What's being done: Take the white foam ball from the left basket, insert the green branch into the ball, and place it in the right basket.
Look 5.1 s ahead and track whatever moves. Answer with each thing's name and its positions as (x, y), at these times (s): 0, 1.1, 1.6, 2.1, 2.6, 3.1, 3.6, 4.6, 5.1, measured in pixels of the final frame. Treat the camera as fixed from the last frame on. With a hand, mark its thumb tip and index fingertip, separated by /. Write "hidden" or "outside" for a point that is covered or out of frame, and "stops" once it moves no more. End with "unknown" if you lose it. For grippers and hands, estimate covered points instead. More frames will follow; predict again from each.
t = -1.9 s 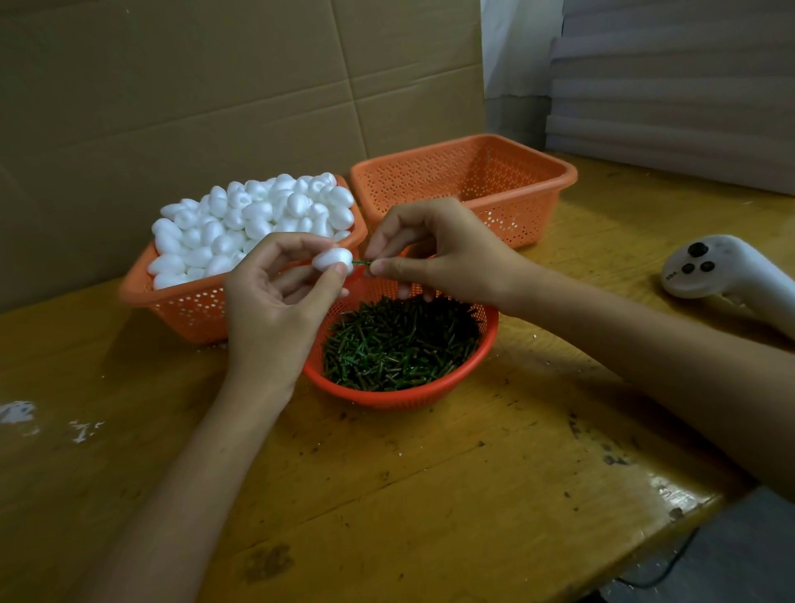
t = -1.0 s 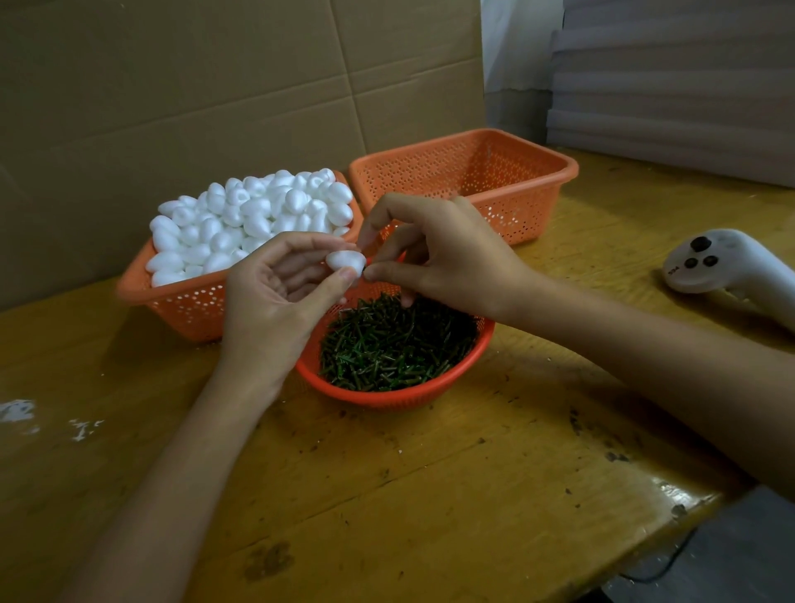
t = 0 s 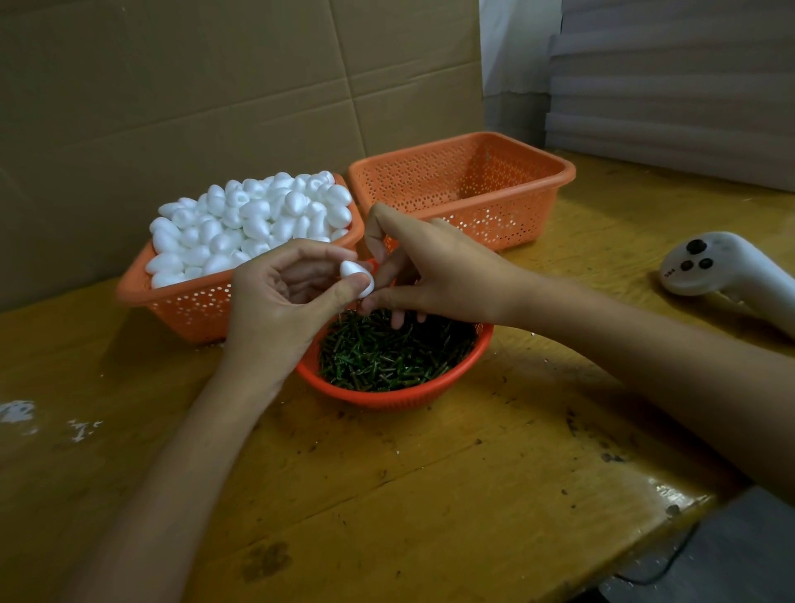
white foam ball: (356, 276) (357, 273) (360, 274) (359, 270) (359, 275) (372, 208) (444, 169) hidden hidden
left hand: (366, 276)/(356, 256) (354, 276)/(359, 259) (367, 280)/(348, 267) (363, 278)/(362, 251) (377, 283)/(356, 261) (373, 277)/(350, 239) (351, 257)/(363, 265) (273, 227)/(266, 222) (280, 257)/(254, 278)
right hand: (365, 302)/(383, 258) (367, 300)/(384, 255) (371, 304)/(384, 254) (369, 295)/(382, 250) (373, 295)/(379, 250) (378, 239)/(400, 193) (464, 175)/(465, 162) (380, 260)/(387, 256) (388, 342)/(376, 324)

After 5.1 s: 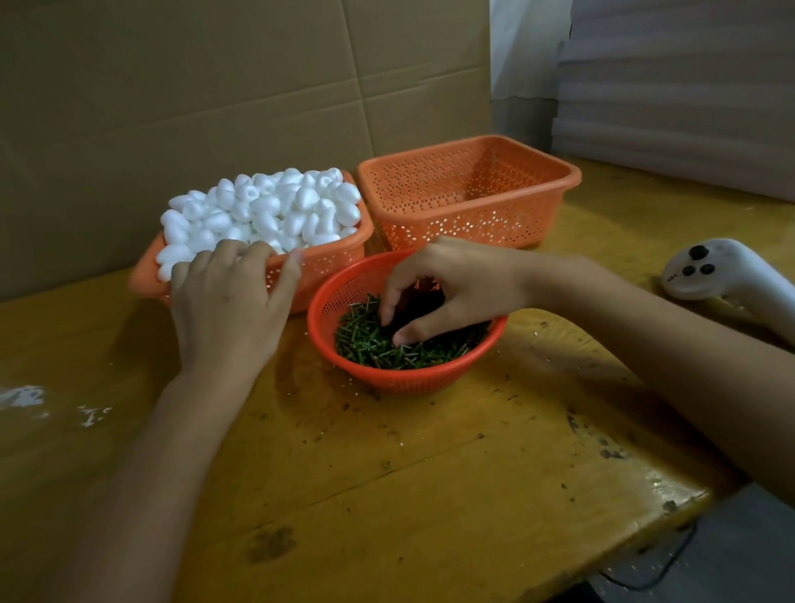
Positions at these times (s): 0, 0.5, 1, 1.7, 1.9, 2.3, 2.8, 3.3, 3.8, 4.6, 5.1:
white foam ball: hidden (254, 243) (278, 218) (356, 265) (355, 264) (358, 268) (361, 269) stops
left hand: (290, 251)/(263, 271) (275, 246)/(263, 254) (276, 227)/(266, 221) (367, 280)/(355, 243) (367, 275)/(362, 251) (373, 283)/(347, 247) (377, 287)/(362, 254) (374, 283)/(362, 253) (370, 282)/(366, 253) (375, 282)/(362, 261) (376, 278)/(362, 255)

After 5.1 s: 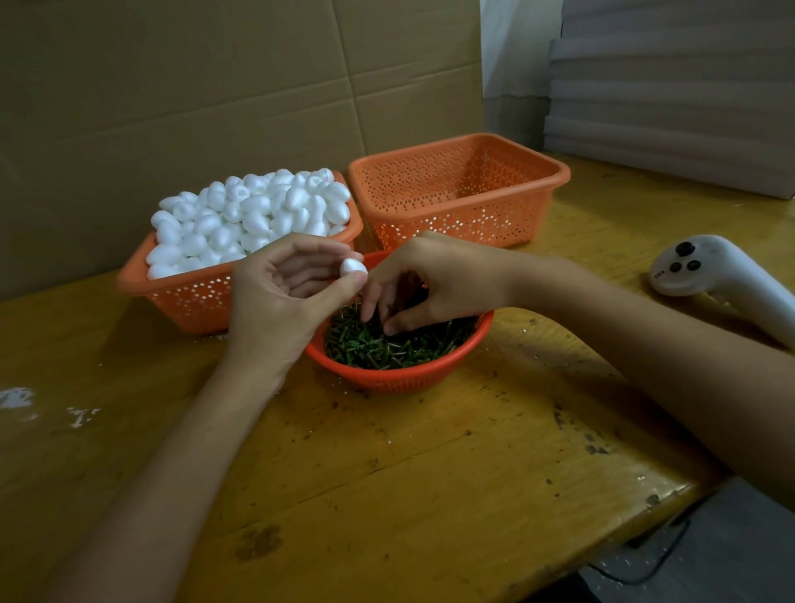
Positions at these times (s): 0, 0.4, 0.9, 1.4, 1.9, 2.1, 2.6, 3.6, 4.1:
white foam ball: (353, 269) (354, 268) (347, 266) (348, 267) (350, 271) (352, 273) (353, 276) (343, 264) (336, 268)
left hand: (364, 276)/(350, 254) (364, 285)/(348, 262) (358, 274)/(342, 253) (359, 275)/(345, 255) (359, 280)/(327, 254) (362, 285)/(339, 261) (366, 284)/(345, 258) (355, 268)/(329, 236) (349, 270)/(331, 241)

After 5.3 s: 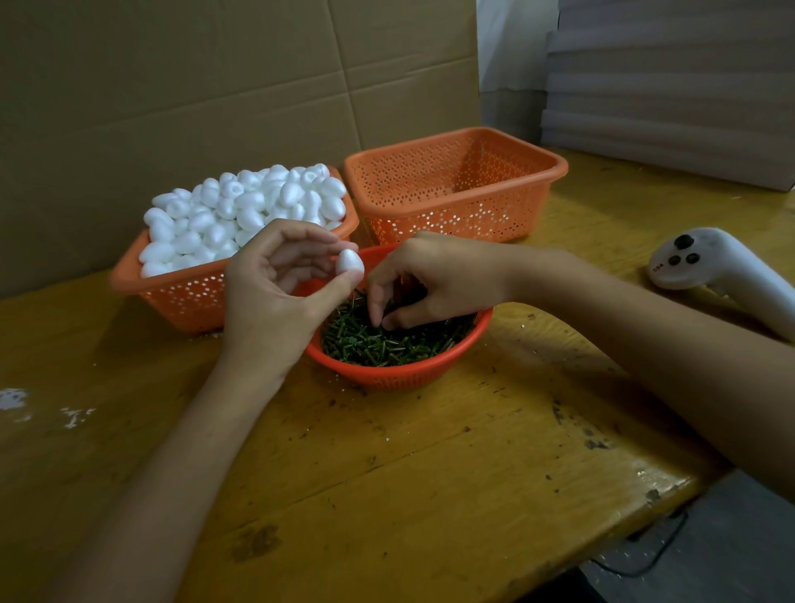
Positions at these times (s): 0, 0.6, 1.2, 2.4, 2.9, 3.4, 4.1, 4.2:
white foam ball: (349, 264) (338, 258) (327, 261) (335, 265) (339, 265) (338, 260) (343, 266) (346, 264)
left hand: (362, 268)/(337, 242) (344, 258)/(329, 236) (336, 254)/(330, 242) (345, 267)/(334, 244) (351, 270)/(334, 242) (343, 260)/(332, 237) (358, 283)/(337, 241) (355, 286)/(333, 233)
right hand: (390, 323)/(372, 321) (385, 318)/(366, 304) (375, 294)/(370, 284) (367, 285)/(376, 261) (366, 278)/(374, 256) (363, 284)/(374, 250) stops

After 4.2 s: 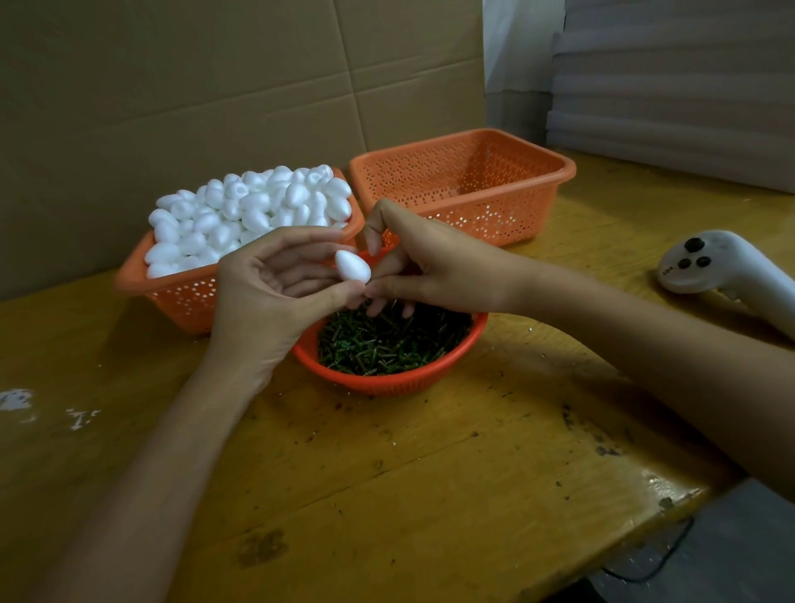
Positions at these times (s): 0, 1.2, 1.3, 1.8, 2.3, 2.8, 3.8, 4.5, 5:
white foam ball: (353, 266) (358, 267) (358, 267) (358, 268) (359, 269) (349, 262) (409, 167) (447, 188) hidden
left hand: (362, 288)/(340, 235) (360, 277)/(350, 239) (357, 279)/(348, 240) (362, 281)/(351, 248) (361, 284)/(346, 240) (345, 265)/(343, 243) (327, 237)/(332, 251) (258, 244)/(244, 229) (270, 242)/(246, 274)
right hand: (369, 288)/(380, 253) (367, 297)/(376, 249) (366, 296)/(375, 249) (367, 298)/(376, 251) (367, 297)/(376, 249) (362, 288)/(372, 241) (424, 187)/(438, 172) (453, 173)/(455, 160) (404, 202)/(401, 174)

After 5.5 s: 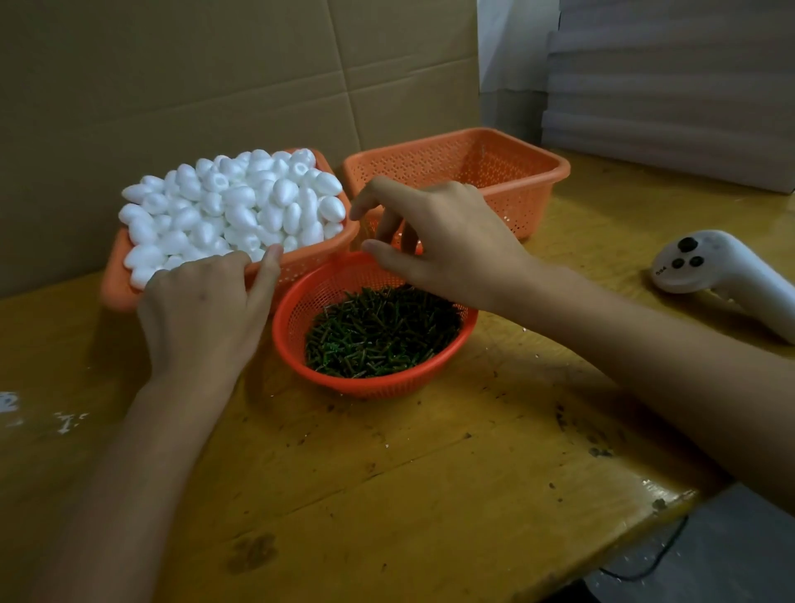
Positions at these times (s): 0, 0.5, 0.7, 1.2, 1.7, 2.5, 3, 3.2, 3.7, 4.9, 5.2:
white foam ball: hidden hidden hidden (233, 239) (247, 215) (334, 257) (338, 257) (339, 261) (333, 255) stops
left hand: (274, 243)/(240, 298) (251, 242)/(238, 271) (243, 244)/(234, 254) (236, 244)/(229, 235) (241, 234)/(240, 209) (344, 277)/(328, 239) (339, 269)/(331, 226) (340, 274)/(336, 234) (336, 267)/(331, 230) (345, 274)/(326, 241) (342, 270)/(322, 240)
right hand: (371, 242)/(363, 212) (373, 240)/(362, 206) (373, 240)/(364, 203) (372, 243)/(362, 204) (374, 238)/(364, 199) (358, 271)/(364, 250) (354, 279)/(368, 256) (353, 281)/(367, 262) (353, 295)/(378, 289) stops

